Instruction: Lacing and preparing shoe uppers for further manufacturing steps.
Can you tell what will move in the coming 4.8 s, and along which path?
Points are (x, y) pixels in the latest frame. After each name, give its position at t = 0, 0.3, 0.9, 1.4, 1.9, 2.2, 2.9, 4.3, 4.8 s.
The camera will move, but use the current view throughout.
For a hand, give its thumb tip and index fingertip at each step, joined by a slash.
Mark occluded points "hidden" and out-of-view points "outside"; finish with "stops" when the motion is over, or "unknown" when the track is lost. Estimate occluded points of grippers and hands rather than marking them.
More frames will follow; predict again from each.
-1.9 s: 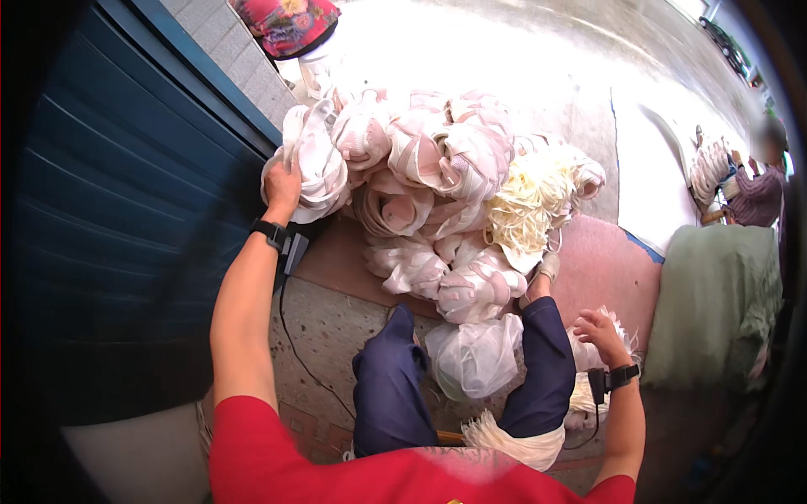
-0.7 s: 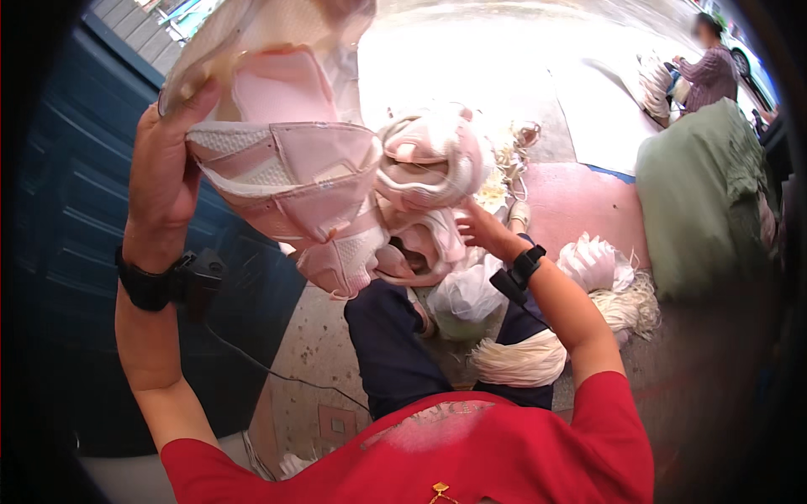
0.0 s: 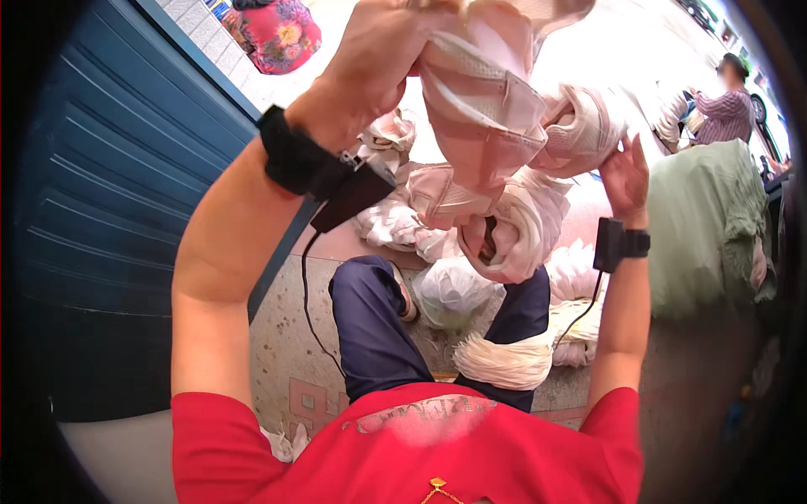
bundle of pink and white shoe uppers: (504, 145) (460, 163) (452, 201) (461, 199) (413, 223) (426, 282) (429, 286) (431, 289) (435, 282)
gray tie cord: hidden hidden hidden hidden (506, 154) (462, 269) (458, 289) hidden (466, 304)
left hand: (464, 1)/(475, 11) (362, 132)/(373, 125) (410, 188)/(397, 166) (437, 175)/(434, 171) (244, 109)/(255, 85) (317, 256)/(314, 260) (310, 279)/(293, 262) (443, 327)/(438, 338) (460, 346)/(441, 359)
right hand: (638, 141)/(615, 124) (564, 92)/(557, 82) (408, 225)/(402, 210) (476, 212)/(473, 205) (519, 218)/(529, 211) (485, 290)/(488, 285) (482, 310)/(481, 305) (484, 298)/(473, 284) (489, 298)/(490, 293)

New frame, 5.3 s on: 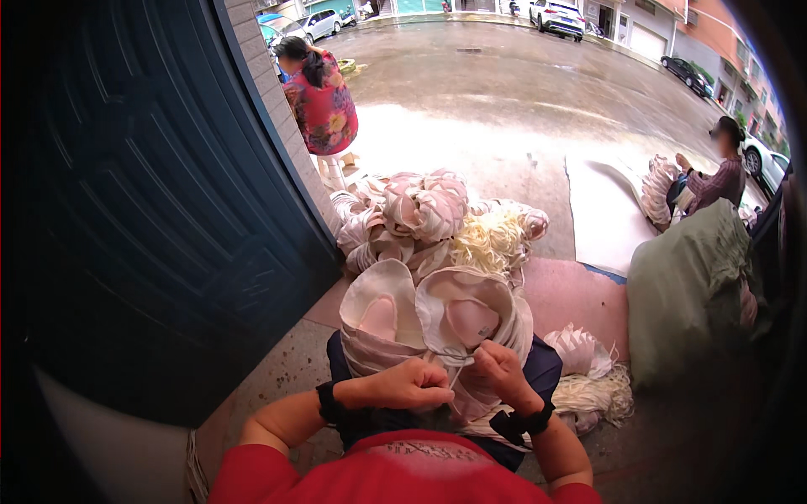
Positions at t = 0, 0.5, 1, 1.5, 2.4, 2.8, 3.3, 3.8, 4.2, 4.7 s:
bundle of pink and white shoe uppers: (435, 330) (432, 313) (432, 322) (433, 338) (429, 332) (431, 333) (423, 347) (433, 352) stops
gray tie cord: (456, 363) (491, 354) (456, 318) (436, 314) (447, 348) (438, 353) (430, 350) (453, 334) (456, 325) (446, 312)
left hand: (449, 398)/(437, 403) (476, 364)/(472, 352) (466, 334)/(458, 341) (426, 272)/(430, 287) (438, 339)/(421, 342) (428, 337)/(422, 347) (418, 328)/(419, 343) (448, 336)/(432, 336) (446, 320)/(439, 327) (432, 324)/(427, 332)
right hand: (476, 359)/(484, 368) (514, 352)/(511, 361) (467, 348)/(466, 343) (464, 343)/(466, 346) (465, 352)/(461, 353) (458, 359)/(456, 355) (450, 360)/(446, 351) (465, 323)/(456, 323) (486, 331)/(482, 329) (523, 282)/(527, 280)

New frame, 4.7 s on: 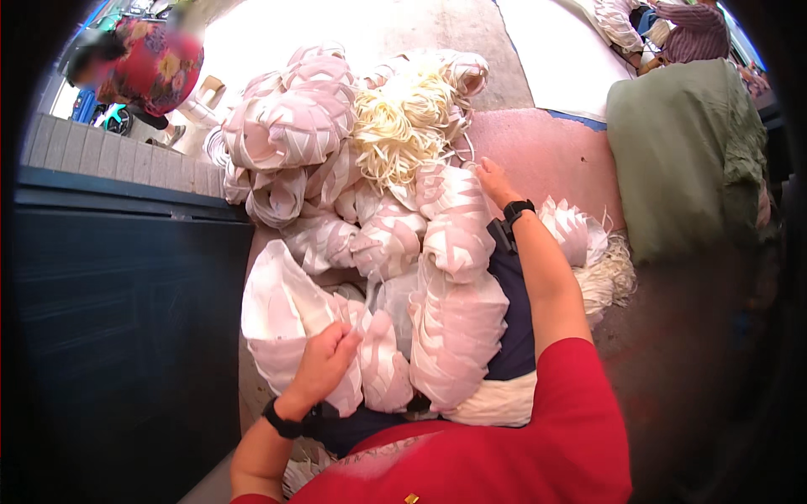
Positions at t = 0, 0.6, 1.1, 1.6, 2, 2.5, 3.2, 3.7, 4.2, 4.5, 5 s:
bundle of pink and white shoe uppers: (385, 328) (396, 329) (393, 335) (394, 320) (378, 365) (337, 450) (341, 468) (365, 480) (362, 498) (365, 467) (367, 496)
gray tie cord: (368, 302) (368, 323) (370, 327) (368, 320) (399, 353) (357, 377) (326, 385) (356, 378) (384, 369) (390, 394) (430, 422)
left hand: (355, 337)/(354, 345) (356, 354)/(353, 354) (360, 353)/(357, 354) (361, 336)/(362, 338) (366, 354)/(372, 345) (370, 413)/(380, 418) (314, 405)/(332, 403) (451, 404)/(450, 377) (376, 320)/(382, 283) (389, 373)/(374, 383) (433, 420)/(414, 426)
right hand: (473, 167)/(478, 159) (434, 246)/(445, 246) (448, 231)/(452, 230) (460, 206)/(459, 212) (437, 391)/(418, 382) (396, 381)/(379, 367) (376, 391)/(365, 382) (373, 385)/(361, 367) (401, 369)/(384, 374) (424, 390)/(400, 392) (443, 427)/(432, 409)

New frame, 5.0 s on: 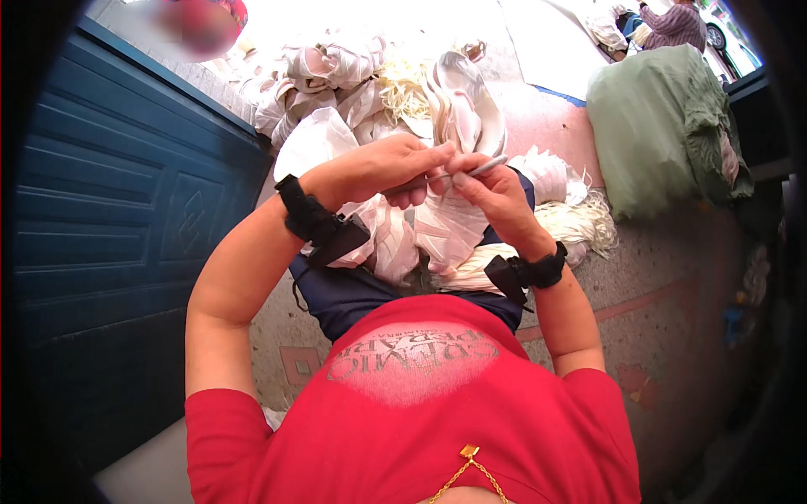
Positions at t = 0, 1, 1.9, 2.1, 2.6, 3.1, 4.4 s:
bundle of pink and white shoe uppers: (397, 202) (397, 183) (401, 184) (403, 183) (407, 183) (409, 180) (405, 185)
gray tie cord: (448, 174) (457, 170) (453, 184) (453, 177) (454, 185) (462, 165) (443, 170)
left hand: (452, 149)/(433, 188) (449, 198)/(453, 190) (443, 211)/(448, 204) (441, 198)/(443, 193) (447, 186)/(454, 186) (444, 177)/(445, 159) (436, 185)/(436, 173)
right hand: (458, 179)/(448, 169) (447, 182)/(445, 176) (454, 207)/(448, 211) (453, 209)/(449, 205) (451, 200)/(454, 193) (462, 170)/(451, 164) (449, 173)/(443, 166)

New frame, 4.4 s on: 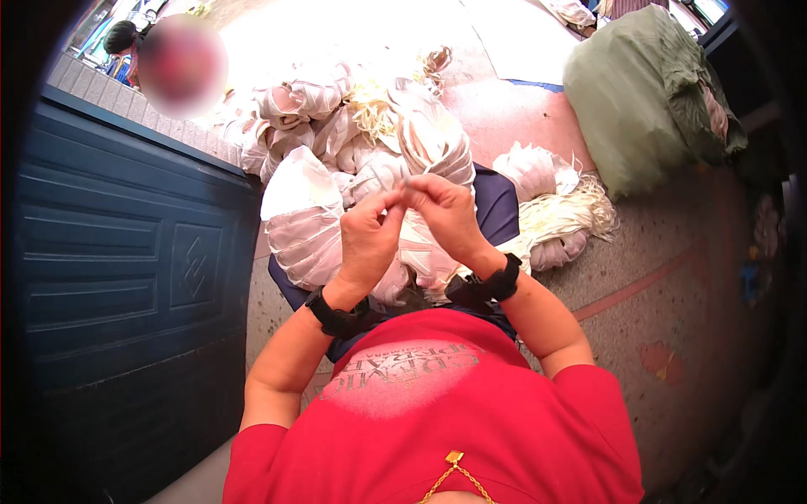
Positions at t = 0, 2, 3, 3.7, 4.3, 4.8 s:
gray tie cord: (406, 186) (405, 201) (410, 203) (411, 205) (391, 201) (396, 221)
left hand: (402, 202)/(401, 190) (411, 208)/(411, 204) (403, 198)/(406, 201) (402, 202)/(405, 196) (368, 195)/(376, 190) (364, 230)/(353, 192)
right hand: (412, 188)/(405, 183) (422, 192)/(413, 181) (419, 204)/(411, 192) (424, 212)/(413, 202) (408, 192)/(396, 185) (412, 194)/(408, 161)

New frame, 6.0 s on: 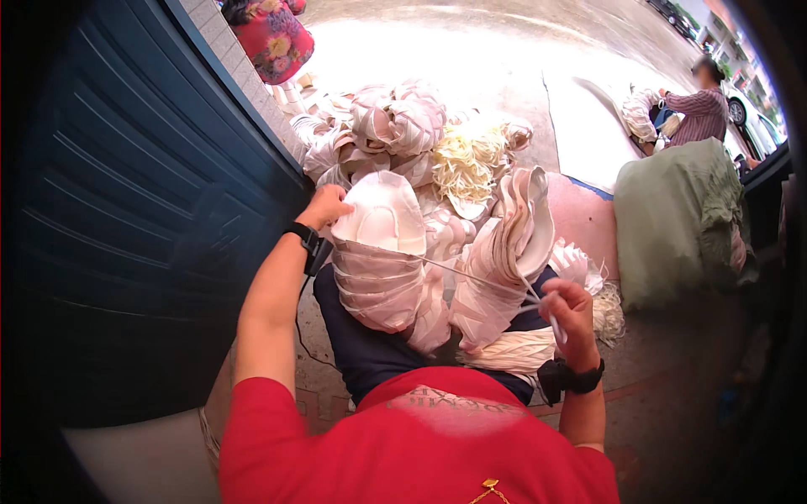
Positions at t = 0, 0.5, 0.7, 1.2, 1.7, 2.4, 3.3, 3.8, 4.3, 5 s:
bundle of pink and white shoe uppers: (435, 265) (429, 278) (444, 278) (461, 267) (426, 167) (376, 218) (400, 274) (391, 303) stops
gray tie cord: (485, 280) (434, 275) (520, 259) (487, 197) (410, 44) (399, 135) (439, 289) (429, 290) (417, 290) (417, 290)
single pink and white shoe upper: (536, 227) (539, 226) (547, 242) (527, 177) (460, 71) (406, 155) (473, 265) (459, 280) (442, 256) (430, 283)
left hand: (351, 208)/(344, 207) (506, 272)/(502, 269) (470, 261)/(470, 243) (397, 189)/(400, 194) (312, 30)/(313, 26) (294, 117)/(286, 119) (397, 309)/(391, 310) (413, 291)/(413, 277) (396, 262)/(395, 235) (401, 219)/(407, 217)
right hand: (548, 298)/(542, 286) (516, 246)/(508, 265) (554, 251)/(552, 276) (572, 166)/(559, 179) (571, 50)/(545, 57) (470, 128)/(452, 136) (502, 254)/(487, 250) (491, 269)/(483, 268) (446, 239)/(439, 235) (455, 291)/(442, 285)

